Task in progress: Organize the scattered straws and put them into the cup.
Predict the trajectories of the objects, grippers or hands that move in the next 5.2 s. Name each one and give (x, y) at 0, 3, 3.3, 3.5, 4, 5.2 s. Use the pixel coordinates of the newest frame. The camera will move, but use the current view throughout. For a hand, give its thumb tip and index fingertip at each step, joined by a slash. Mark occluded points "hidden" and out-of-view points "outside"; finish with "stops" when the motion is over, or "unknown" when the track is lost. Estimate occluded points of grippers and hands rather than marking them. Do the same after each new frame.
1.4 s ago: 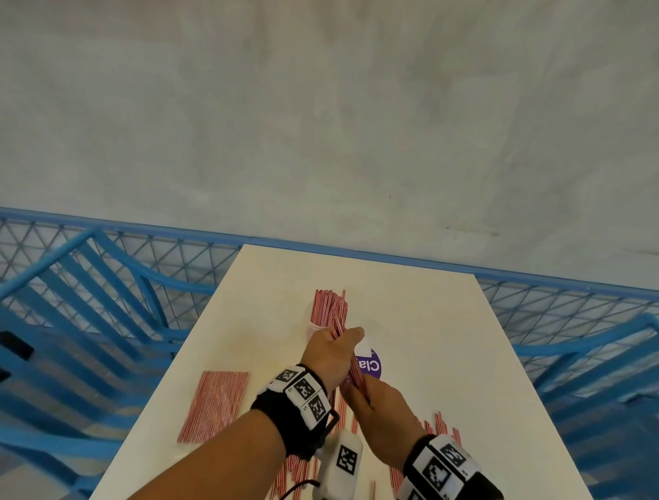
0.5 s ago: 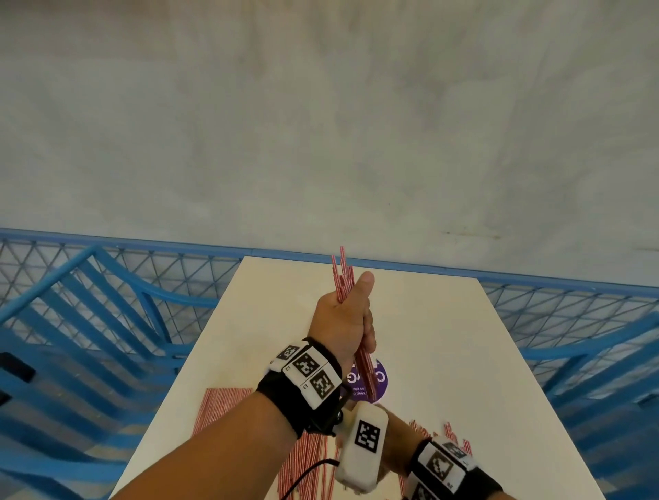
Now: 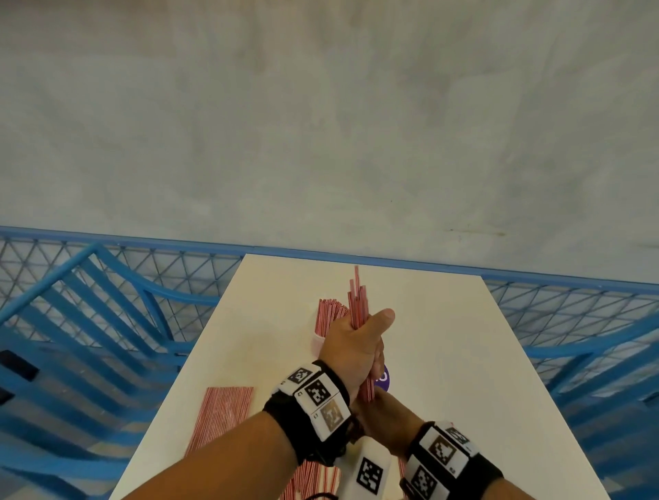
bunch of red-and-white striped straws: (361, 335) (316, 293) (322, 307) hidden hidden hidden
left hand: (392, 312)/(377, 348) (330, 273)/(331, 288) (333, 295)/(333, 302) (342, 310)/(325, 289) (338, 328)/(329, 320) (365, 450)/(338, 445)
right hand: (346, 398)/(344, 406) (389, 451)/(408, 473) (384, 437)/(398, 465) (385, 435)/(399, 457) (407, 462)/(421, 470) (386, 465)/(399, 457)

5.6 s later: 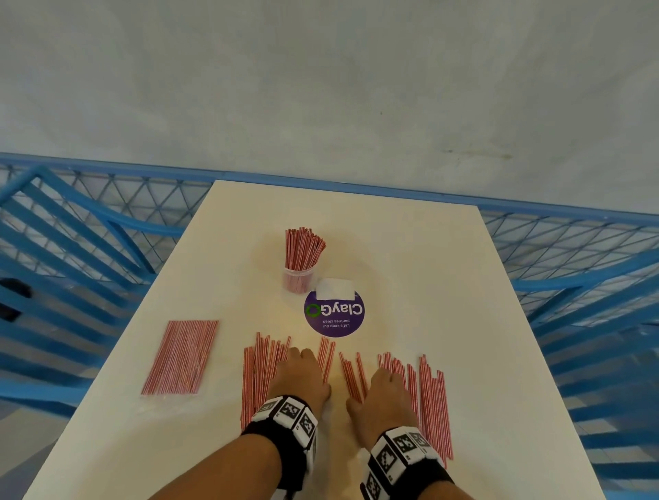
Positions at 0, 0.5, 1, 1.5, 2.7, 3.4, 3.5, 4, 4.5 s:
bunch of red-and-white striped straws: (327, 369) (330, 373) (333, 364) (336, 368) (328, 371) (361, 356) (362, 353) (364, 333) (361, 330)
left hand: (330, 378)/(307, 355) (315, 380)/(303, 369) (309, 370)/(308, 370) (309, 366)/(302, 363) (297, 380)/(300, 379) (345, 375)/(336, 387) (350, 378)/(344, 390) (334, 348)/(326, 364) (344, 335)/(327, 368)
right hand: (352, 394)/(373, 378) (355, 396)/(353, 400) (350, 382)/(350, 382) (351, 376)/(350, 376) (341, 385)/(346, 390) (357, 324)/(354, 357) (346, 324)/(350, 352) (374, 299)/(367, 329) (367, 286)/(367, 317)

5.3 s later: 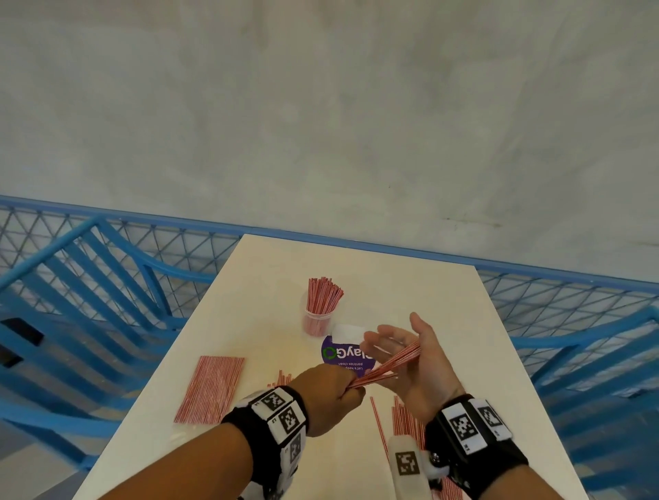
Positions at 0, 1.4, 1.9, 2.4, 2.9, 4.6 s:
bunch of red-and-white striped straws: (379, 372) (344, 354) (338, 325) (337, 305) (347, 340) hidden
left hand: (364, 384)/(349, 396) (350, 357)/(339, 354) (356, 287)/(355, 313) (362, 285)/(357, 317) (363, 344)/(352, 364) unknown
right hand: (409, 315)/(377, 333) (376, 313)/(371, 302) (335, 407)/(337, 407) (354, 398)/(361, 412) (340, 289)/(329, 280) unknown

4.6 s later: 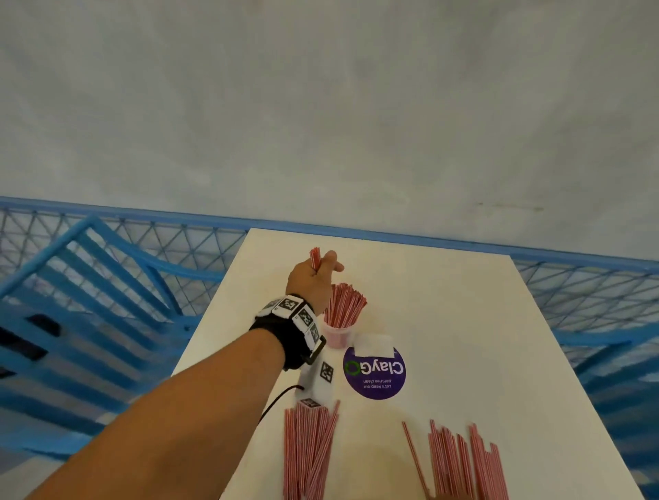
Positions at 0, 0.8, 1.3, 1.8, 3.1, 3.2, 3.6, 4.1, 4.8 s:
bunch of red-and-white striped straws: (451, 464) (451, 464) (451, 464) (467, 490) (428, 433) (413, 423) (385, 412) (380, 398) (388, 380)

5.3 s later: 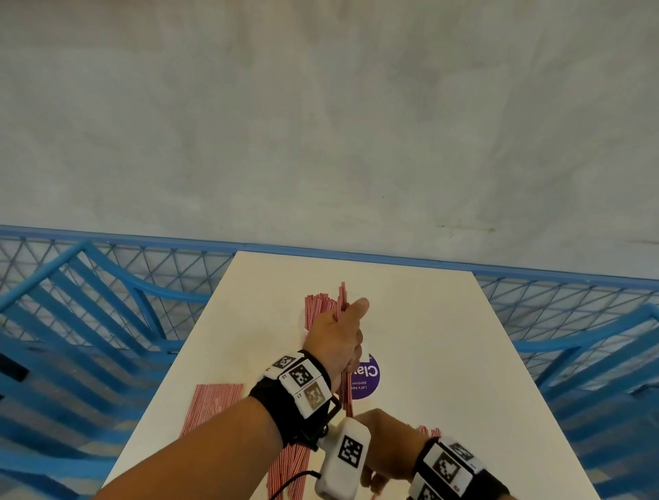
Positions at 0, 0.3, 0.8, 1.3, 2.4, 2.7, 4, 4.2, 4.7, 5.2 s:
bunch of red-and-white striped straws: (345, 348) (350, 347) (343, 360) (359, 375) (370, 353) (370, 364) (294, 288) (293, 272) (306, 288) (305, 302)
left hand: (366, 302)/(353, 330) (369, 309)/(351, 334) (363, 359)/(348, 376) (374, 380)/(361, 391) (399, 329)/(382, 353) (396, 338)/(386, 371) (307, 268)/(316, 289) (304, 250)/(315, 259) (313, 268)/(319, 269) (313, 286)/(307, 286)
right hand: (334, 442)/(336, 454) (332, 422)/(337, 443) (400, 338)/(391, 356) (386, 312)/(365, 295) (338, 425)/(338, 403) (349, 435)/(346, 427) (405, 346)/(387, 354) (401, 380)/(379, 372) (405, 377)/(387, 370) (409, 383)/(394, 375)

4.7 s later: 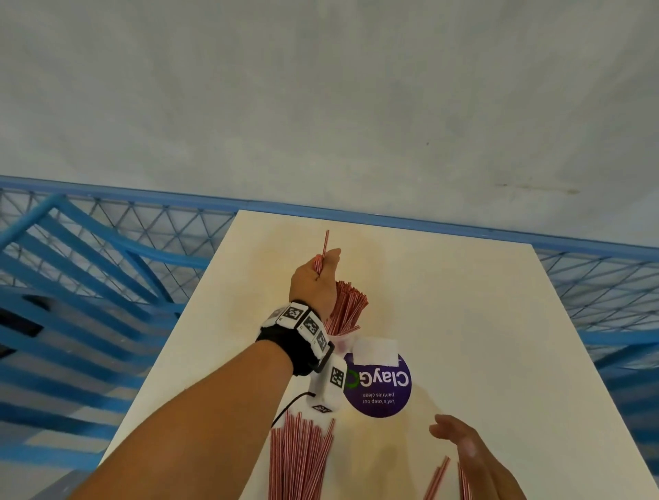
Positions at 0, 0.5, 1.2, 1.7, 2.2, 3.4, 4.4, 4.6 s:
bunch of red-and-white striped straws: (320, 278) (319, 296) hidden hidden hidden hidden hidden hidden
bunch of red-and-white striped straws: (463, 482) (463, 482) (463, 482) (463, 482) outside (413, 473) (426, 470) (423, 484)
small bunch of red-and-white striped straws: hidden hidden hidden hidden hidden outside (332, 451) (369, 470)
left hand: (330, 249)/(338, 248) (330, 273)/(321, 268) (368, 301)/(348, 264) (371, 299)/(358, 259) (378, 461)/(360, 449) outside (323, 467)/(325, 460) (364, 484)/(389, 495)
right hand: (468, 446)/(434, 417) (470, 446)/(444, 423) (461, 467)/(433, 423) (457, 464)/(452, 450) outside (410, 485)/(416, 479) (411, 474)/outside (406, 458)/(385, 478)

